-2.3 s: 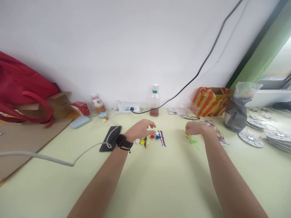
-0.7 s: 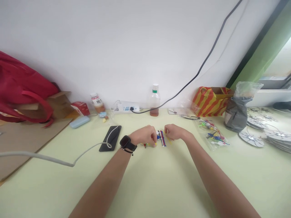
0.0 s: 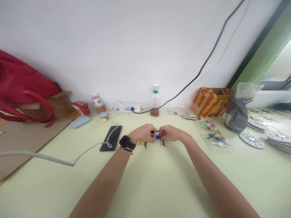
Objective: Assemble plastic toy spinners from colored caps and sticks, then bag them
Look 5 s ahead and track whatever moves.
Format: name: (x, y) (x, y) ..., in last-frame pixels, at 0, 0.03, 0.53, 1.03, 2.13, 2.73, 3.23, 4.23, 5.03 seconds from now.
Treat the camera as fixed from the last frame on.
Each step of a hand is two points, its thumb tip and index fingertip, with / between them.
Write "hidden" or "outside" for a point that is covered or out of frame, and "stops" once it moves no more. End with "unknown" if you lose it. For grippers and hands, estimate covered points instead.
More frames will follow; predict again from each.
green plastic cap: hidden hidden hidden (196, 143) (178, 124) (161, 123) (161, 138) (158, 141) (158, 141)
green plastic stick: hidden hidden hidden (199, 146) (179, 123) (163, 120) (170, 126) (174, 137) (167, 141)
left hand: (156, 141)/(158, 135) (156, 141)/(158, 135) (157, 141)/(159, 134) (156, 137)/(157, 130) (154, 135)/(156, 131) (164, 125)/(164, 121) (164, 142)/(164, 140) (158, 143)/(159, 135) (155, 143)/(156, 134)
right hand: (163, 139)/(162, 138) (163, 139)/(162, 138) (165, 137)/(163, 136) (193, 142)/(193, 139) (175, 129)/(179, 130) (163, 125)/(162, 124) (171, 131)/(167, 126) (173, 136)/(171, 137) (169, 138)/(166, 138)

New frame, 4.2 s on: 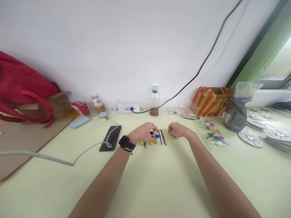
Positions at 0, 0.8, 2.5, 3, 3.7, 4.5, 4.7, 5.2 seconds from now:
green plastic stick: (173, 137) (166, 140) (164, 140) hidden hidden hidden hidden hidden
clear plastic bag: (205, 124) (205, 124) (199, 126) (187, 127) (202, 119) (181, 112) (178, 110) (178, 110)
green plastic cap: hidden hidden hidden (183, 129) (171, 139) (171, 139) (172, 140) (162, 126)
left hand: (157, 142)/(159, 135) (154, 143)/(156, 134) (172, 145)/(164, 143) (169, 144)/(162, 144) (168, 145)/(164, 142) (170, 142)/(170, 138) (174, 142)/(172, 139) (166, 128)/(167, 125)
right hand: (173, 136)/(170, 136) (168, 138)/(165, 138) (201, 125)/(202, 125) (192, 121)/(190, 120) (216, 108)/(209, 110) (180, 119)/(179, 119) (173, 132)/(171, 131) (172, 137)/(169, 130)

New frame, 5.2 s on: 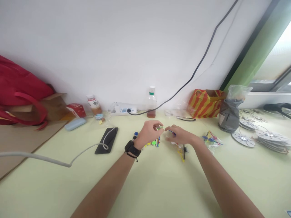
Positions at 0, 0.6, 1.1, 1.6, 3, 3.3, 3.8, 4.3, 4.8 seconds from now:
green plastic cap: (159, 128) (167, 120) (164, 122) (161, 128) (162, 133) stops
green plastic stick: (161, 127) (168, 118) (165, 120) (168, 117) (171, 134) stops
blue plastic cap: (174, 134) hidden hidden hidden hidden (185, 133) (169, 120) (165, 122) (166, 133)
blue plastic stick: hidden hidden hidden hidden hidden (189, 135) (171, 122) (168, 117) (174, 132)
red plastic cap: (174, 138) (174, 138) (174, 138) (174, 138) (174, 138) (174, 138) (174, 138) (177, 137) (180, 136)
left hand: (162, 130)/(164, 127) (170, 124)/(169, 123) (165, 129)/(165, 127) (165, 130)/(164, 128) (162, 132)/(163, 130) (162, 127)/(162, 126) (167, 122)/(167, 118) (167, 125)/(167, 124) (168, 136)/(169, 135)
right hand: (169, 139)/(166, 132) (169, 120)/(167, 122) (167, 129)/(166, 127) (170, 124)/(169, 122) (177, 131)/(176, 130) (185, 133)/(183, 132) (168, 118)/(169, 120) (169, 122)/(166, 122) (173, 134)/(171, 130)

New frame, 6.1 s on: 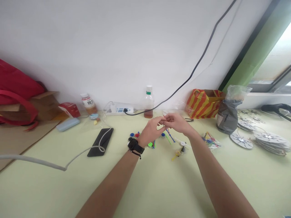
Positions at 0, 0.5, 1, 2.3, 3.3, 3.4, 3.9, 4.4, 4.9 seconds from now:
red plastic cap: (165, 122) (161, 123) (161, 141) (159, 140) stops
red plastic stick: (165, 121) (162, 122) (167, 132) (169, 138) stops
white plastic cap: (182, 144) (182, 144) (182, 144) (167, 123) (168, 141) (168, 144) (165, 141) stops
white plastic stick: (178, 141) (178, 141) hidden (167, 119) (175, 126) (174, 131) (175, 138) (173, 138) (172, 141)
left hand: (168, 127)/(169, 123) (163, 128)/(162, 127) (164, 148)/(165, 148) (170, 126)/(169, 121) (169, 144)/(171, 142) (169, 147)/(169, 147) (167, 143)/(166, 137) (166, 139)/(166, 136) (165, 132)/(164, 131)
right hand: (161, 123)/(164, 123) (164, 127)/(162, 126) (169, 136)/(166, 132) (169, 123)/(168, 123) (175, 132)/(173, 128) (175, 135)/(173, 132) (176, 137)/(177, 138) (169, 137)/(169, 135) (180, 154)/(178, 150)

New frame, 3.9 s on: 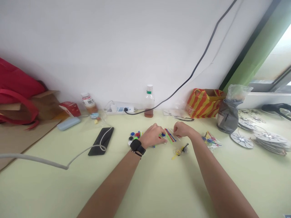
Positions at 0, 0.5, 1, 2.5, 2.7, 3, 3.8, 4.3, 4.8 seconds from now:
yellow plastic cap: (178, 152) (178, 152) (178, 152) (164, 122) (162, 130) (162, 147) (158, 143) stops
yellow plastic stick: (174, 156) (174, 156) (175, 157) (166, 120) (169, 122) (174, 135) (174, 139) stops
black plastic cap: (185, 149) (185, 149) (185, 149) (185, 149) (185, 149) (185, 149) (173, 128) (166, 121) (167, 129)
black plastic stick: (184, 148) (184, 148) (184, 148) (184, 148) (184, 148) (184, 148) (174, 127) (168, 122) (172, 121)
left hand: (167, 142)/(166, 136) (166, 138)/(166, 135) (166, 131)/(165, 130) (165, 126)/(167, 124) (165, 134)/(164, 133) (162, 152)/(164, 149) (168, 129)/(168, 126) (168, 125)/(168, 121) (168, 132)/(167, 131)
right hand: (176, 136)/(177, 137) (169, 136)/(169, 134) (181, 153)/(179, 149) (167, 123)/(165, 122) (170, 127)/(167, 124) (174, 138)/(172, 133) (175, 133)/(177, 128) (169, 122)/(167, 119) (172, 123)/(169, 122)

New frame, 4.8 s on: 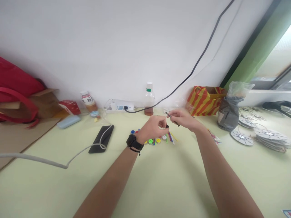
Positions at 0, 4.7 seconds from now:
black plastic cap: (167, 127) (162, 141)
black plastic stick: (172, 119) (166, 142)
clear bag of spinner parts: (215, 138) (190, 135)
right hand: (172, 121)/(169, 120) (193, 124)/(194, 130)

